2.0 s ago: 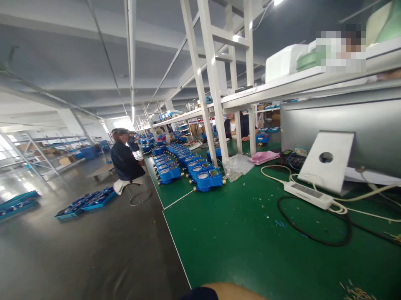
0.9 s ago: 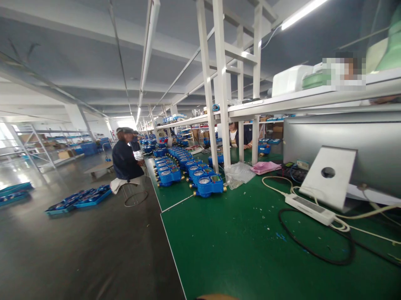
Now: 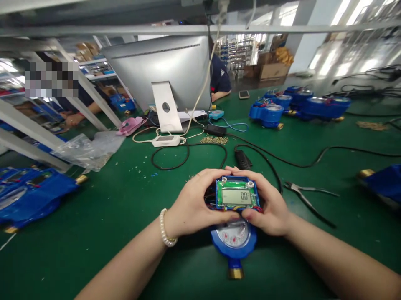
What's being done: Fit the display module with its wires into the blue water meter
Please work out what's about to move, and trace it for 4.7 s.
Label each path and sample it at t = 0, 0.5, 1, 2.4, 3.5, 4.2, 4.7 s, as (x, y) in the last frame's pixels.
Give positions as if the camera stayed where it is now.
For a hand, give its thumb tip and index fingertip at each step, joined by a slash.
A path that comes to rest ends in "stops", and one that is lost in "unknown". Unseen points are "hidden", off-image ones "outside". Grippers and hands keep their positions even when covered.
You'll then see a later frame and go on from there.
green LCD display module with wires: (237, 195) (238, 192) (238, 184) (236, 186) (237, 188) (232, 189) (232, 190)
left hand: (240, 221)/(233, 174) (231, 227)/(233, 171) (212, 201)/(214, 187) (229, 198)/(223, 201) (232, 211)/(222, 163) (235, 209)/(229, 173) (237, 211)/(231, 175)
right hand: (241, 217)/(236, 174) (243, 210)/(236, 174) (246, 195)/(241, 168) (241, 198)/(238, 171) (242, 199)/(237, 174) (245, 204)/(246, 196) (246, 208)/(242, 204)

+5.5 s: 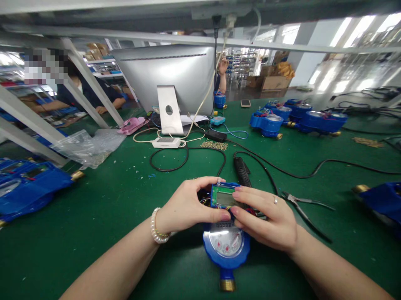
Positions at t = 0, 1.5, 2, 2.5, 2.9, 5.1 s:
right hand: (238, 218)/(235, 212) (234, 211)/(229, 212) (233, 212)/(229, 215) (238, 221)/(233, 212) (239, 223)/(234, 211) unknown

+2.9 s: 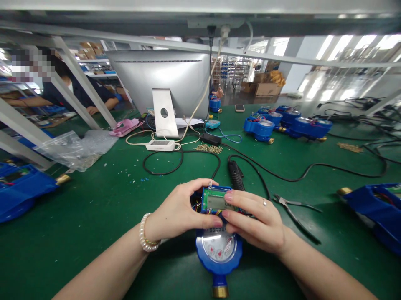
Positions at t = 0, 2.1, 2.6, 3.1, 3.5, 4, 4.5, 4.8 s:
green LCD display module with wires: (219, 201) hidden hidden (221, 206) (223, 205) (220, 203) (224, 208) (217, 199)

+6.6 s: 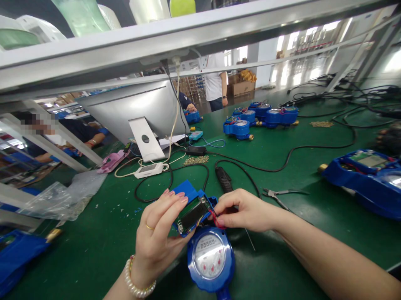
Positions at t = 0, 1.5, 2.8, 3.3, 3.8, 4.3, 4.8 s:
green LCD display module with wires: (192, 216) (195, 218) (187, 224) (181, 228) (184, 230) (188, 231) (184, 227)
left hand: (188, 216)/(188, 199) (192, 224)/(190, 200) (188, 230)/(182, 203) (183, 236)/(174, 207) (186, 238)/(174, 211) (192, 239)/(175, 212) (189, 235)/(174, 207)
right hand: (217, 226)/(211, 224) (220, 214)/(218, 214) (220, 207)/(214, 206) (222, 224)/(216, 219) (212, 219)/(212, 220) (215, 222)/(211, 222) (216, 227)/(212, 223)

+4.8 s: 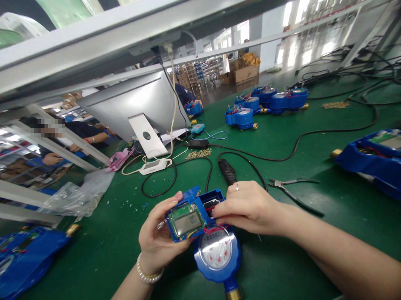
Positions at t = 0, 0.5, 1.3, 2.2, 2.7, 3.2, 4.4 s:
green LCD display module with wires: (186, 222) (186, 222) (200, 225) (197, 218) (193, 214) (196, 210) (189, 201)
left hand: (192, 229)/(175, 202) (190, 227)/(173, 206) (205, 240)/(190, 203) (204, 239)/(184, 202) (201, 230)/(181, 198) (203, 229)/(187, 197) (196, 218)/(181, 188)
right hand: (218, 221)/(214, 217) (222, 211)/(221, 213) (213, 222)/(215, 231) (206, 214)/(200, 217) (199, 216)/(189, 213) (199, 221)/(183, 214) (193, 207)/(194, 202)

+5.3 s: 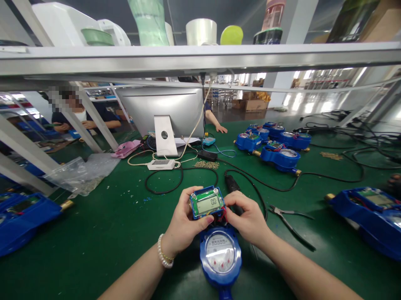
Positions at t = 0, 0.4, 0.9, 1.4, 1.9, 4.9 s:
green LCD display module with wires: (207, 203) (207, 200) (214, 227) (223, 281) (223, 270) hidden
blue water meter: (220, 247) (220, 247) (220, 254) outside (228, 295) (207, 224)
left hand: (214, 217)/(201, 191) (213, 214)/(202, 187) (219, 253)/(206, 214) outside/(217, 252) (228, 296)/(212, 242) unknown
right hand: (224, 208)/(224, 211) (222, 204)/(221, 209) (232, 250)/(234, 222) outside/(245, 251) outside/(246, 245) unknown

